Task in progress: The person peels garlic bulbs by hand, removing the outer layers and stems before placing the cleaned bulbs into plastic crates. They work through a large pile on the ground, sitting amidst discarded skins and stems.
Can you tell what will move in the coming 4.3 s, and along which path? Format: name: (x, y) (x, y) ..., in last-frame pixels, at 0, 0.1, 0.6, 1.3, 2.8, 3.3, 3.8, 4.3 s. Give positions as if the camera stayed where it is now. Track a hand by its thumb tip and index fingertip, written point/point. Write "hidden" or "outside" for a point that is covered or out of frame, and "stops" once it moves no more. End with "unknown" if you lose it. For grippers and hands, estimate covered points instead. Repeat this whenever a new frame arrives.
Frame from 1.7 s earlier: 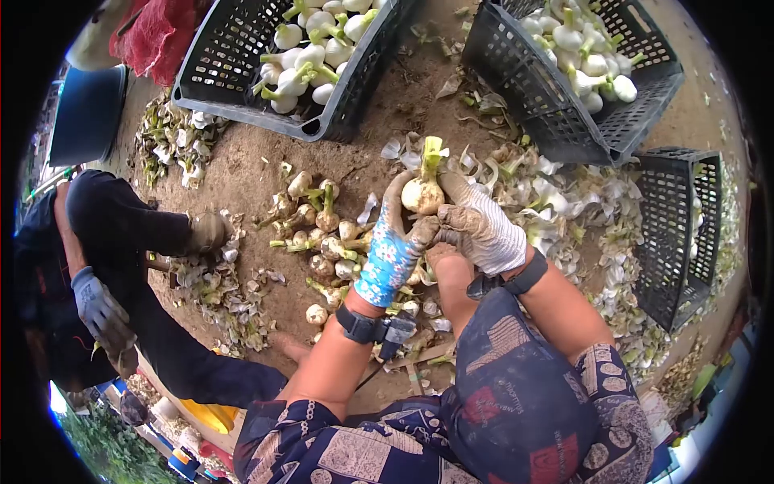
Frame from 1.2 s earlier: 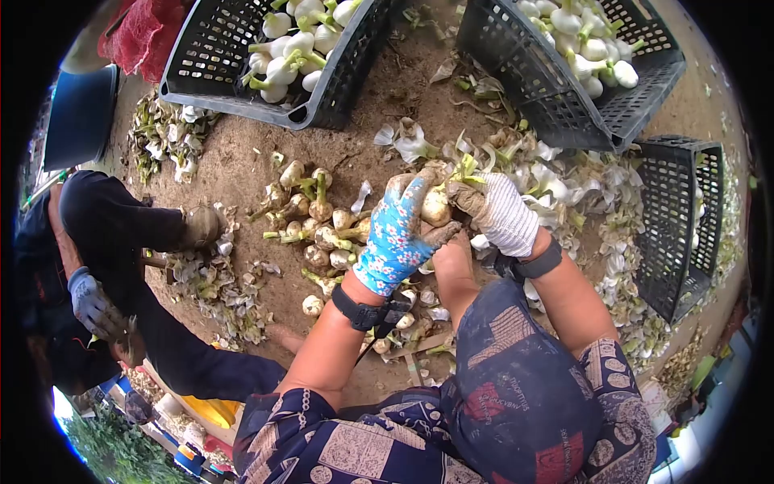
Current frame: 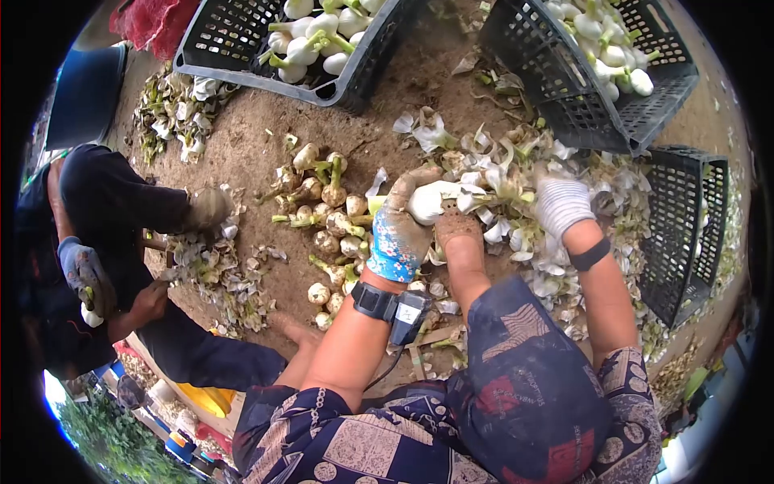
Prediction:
garlic bulb: (428, 202) (436, 206) (406, 207) (436, 206) (322, 237) (352, 236) (388, 235) (427, 235)
garlic bulb: hidden hidden hidden hidden hidden hidden (366, 200) (444, 207)
left hand: (403, 176)/(430, 171) (422, 184)/(436, 171) (389, 185)/(410, 171) (452, 195)/(442, 180) (313, 203)/(324, 211) (357, 219)/(358, 189) (369, 210)/(364, 181) (455, 224)/(439, 178)
right hand: (526, 198)/(528, 173) (501, 211)/(504, 166) (494, 245)/(488, 222) (452, 211)/(448, 207) (516, 250)/(510, 238) (532, 273)/(529, 266) (534, 235)/(531, 222) (458, 191)/(459, 201)

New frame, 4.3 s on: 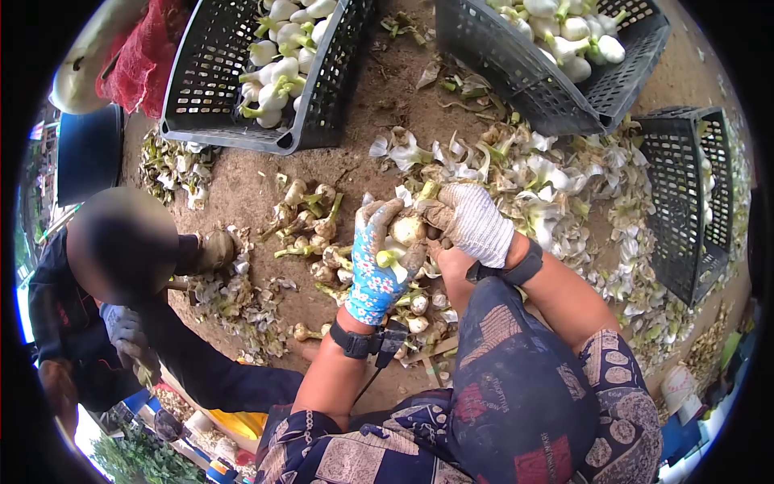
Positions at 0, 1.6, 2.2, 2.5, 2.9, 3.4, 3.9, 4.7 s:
garlic bulb: (394, 257) (335, 249) (580, 228) hidden hidden hidden hidden hidden
garlic bulb: (408, 227) (331, 211) (547, 195) hidden hidden hidden hidden hidden
garlic bulb: hidden hidden hidden hidden (352, 209) (325, 222) outside outside
left hand: (421, 242)/(398, 201) (297, 226)/(317, 211) (462, 244)/(444, 172) (317, 195)/(295, 185) (328, 219)/(331, 212) (299, 242)/(305, 230) outside outside
right hand: (418, 211)/(425, 218) (496, 203)/(484, 159) (585, 180)/(580, 153) (723, 190)/(741, 188) (562, 180)/(544, 159) (598, 168)/(606, 145) outside outside

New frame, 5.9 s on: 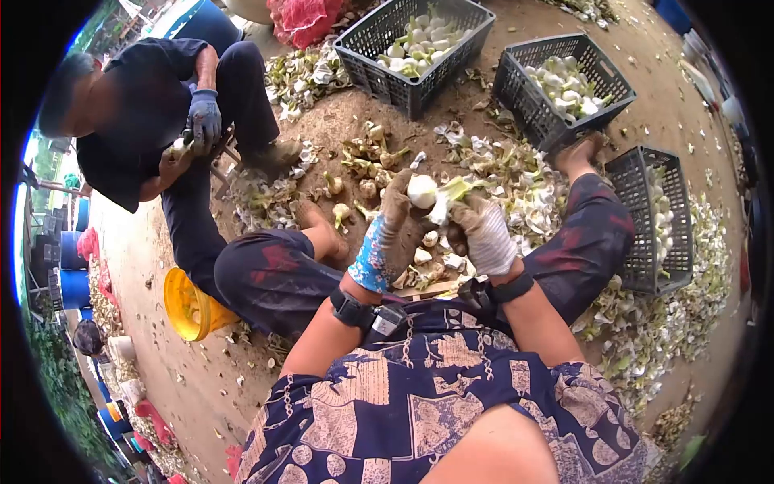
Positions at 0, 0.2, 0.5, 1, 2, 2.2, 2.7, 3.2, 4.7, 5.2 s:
garlic bulb: (422, 190) (388, 204) (400, 199) (409, 202) (417, 208) (419, 214) (391, 207) hidden hidden hidden
garlic bulb: hidden hidden hidden hidden (410, 190) (410, 190) (410, 190) (410, 191) (464, 203) (448, 213)
left hand: (402, 198)/(416, 175) (374, 183)/(399, 181) (386, 181)/(404, 177) (411, 186)/(414, 182) (405, 179)/(433, 180) (408, 189)/(435, 191) (371, 187)/(387, 186) (421, 193)/(419, 189) (461, 213)/(454, 184) (432, 202)/(436, 190)
right hand: (448, 204)/(443, 216) (417, 220)/(405, 220) (446, 223)/(456, 211) (419, 217)/(420, 221) (423, 220)/(420, 193) (426, 221)/(422, 207) (426, 237)/(427, 235) (452, 214)/(453, 201) (489, 224)/(481, 232) (502, 234)/(509, 225)

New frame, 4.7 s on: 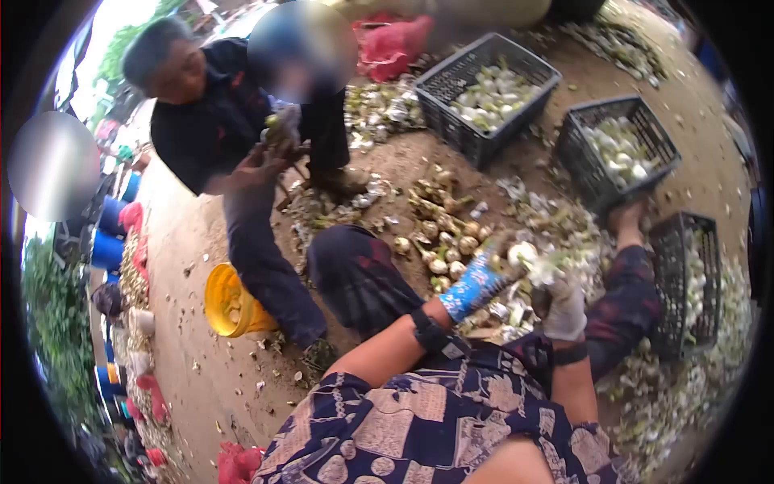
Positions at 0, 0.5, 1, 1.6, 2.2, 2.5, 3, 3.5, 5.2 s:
garlic bulb: hidden hidden hidden hidden (457, 252) (462, 266) (611, 267) (703, 263) hidden
garlic bulb: (522, 255) (506, 262) (492, 270) (497, 267) (468, 230) (476, 252) (492, 269) (710, 252) hidden
garlic bulb: hidden hidden hidden hidden hidden hidden hidden (523, 207) (500, 238)
left hand: (522, 263)/(517, 237) (496, 250)/(500, 240) (494, 263)/(505, 241) (499, 272)/(513, 249) (453, 224)/(456, 215) (469, 238)/(469, 231) (509, 236)/(507, 235) (530, 203)/(525, 196) (502, 233)/(499, 218)
right hand: (544, 276)/(536, 283) (551, 287)/(558, 280) (497, 280)/(510, 281) (505, 280)/(524, 252) (548, 319)/(547, 297) (526, 280)/(528, 272) (548, 264)/(535, 255) (707, 248)/(712, 243) (524, 244)/(517, 246)

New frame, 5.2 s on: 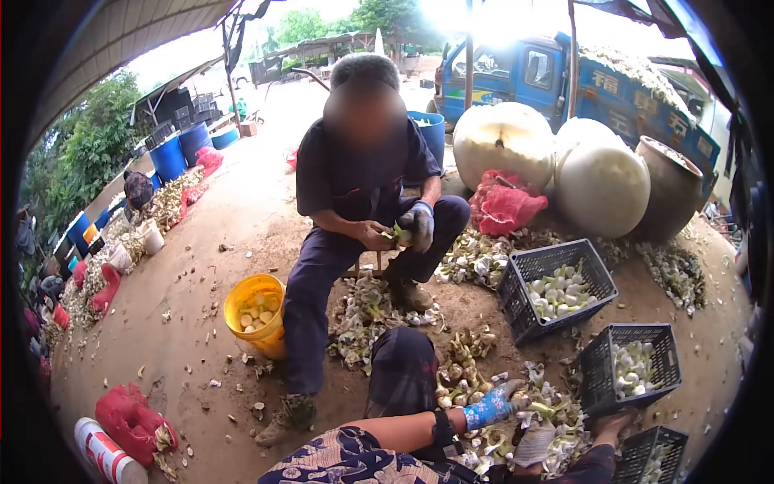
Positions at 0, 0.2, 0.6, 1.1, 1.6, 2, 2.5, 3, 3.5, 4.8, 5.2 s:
garlic bulb: (520, 399) (526, 398) (506, 396) (505, 406) (504, 410) (506, 409) (671, 444) hidden hidden hidden hidden
garlic bulb: hidden hidden hidden hidden hidden hidden hidden (507, 359) (525, 431) (506, 420) (504, 408)
left hand: (525, 396)/(526, 385) (527, 410)/(535, 394) (508, 375)/(517, 386) (520, 401)/(522, 398) (513, 387)/(526, 392) (510, 385)/(521, 389) (505, 342)/(509, 328) (510, 363)/(511, 355) (519, 441)/(539, 412) (515, 408)/(520, 407) (507, 388)/(515, 392)
right hand: (535, 410)/(528, 410) (542, 408)/(536, 402) (549, 426)/(538, 422) (506, 417)/(503, 421) (498, 431)/(494, 435) (503, 427)/(525, 404) (669, 455)/(679, 441) (547, 402)/(545, 402) (540, 424)/(529, 432) (526, 445)/(539, 431) (532, 455)/(534, 447)

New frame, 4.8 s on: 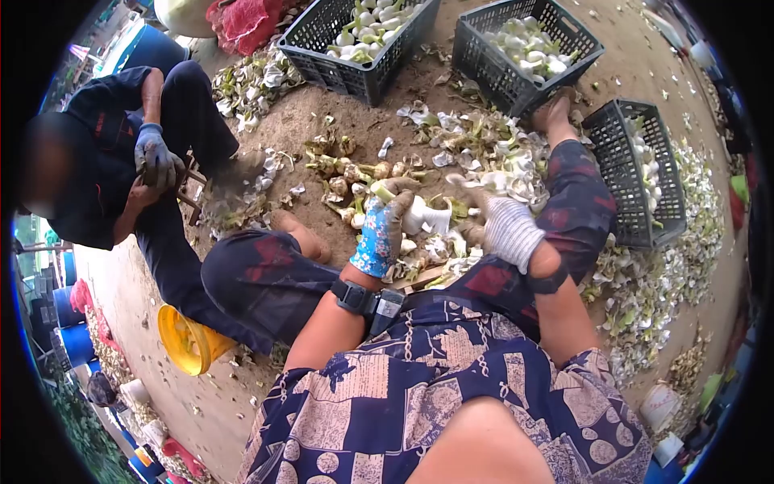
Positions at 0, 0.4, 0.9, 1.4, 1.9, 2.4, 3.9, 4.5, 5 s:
garlic bulb: (414, 215) (395, 208) (501, 172) hidden hidden hidden hidden hidden hidden
garlic bulb: hidden hidden hidden hidden (434, 151) (480, 209) (416, 205) (398, 193) (394, 195)
left hand: (409, 194)/(416, 185) (374, 182)/(389, 178) (398, 179)/(412, 164) (319, 146)/(305, 141) (443, 149)/(429, 127) (490, 230)/(480, 173) (396, 172)/(428, 182) (374, 175)/(400, 153) (380, 179)/(391, 161)
right hand: (467, 225)/(470, 193) (487, 235)/(479, 221) (505, 177)/(506, 139) (556, 135)/(552, 130) (440, 175)/(439, 148) (511, 187)/(493, 194) (481, 213)/(486, 185) (520, 231)/(511, 226) (462, 239)/(460, 232)

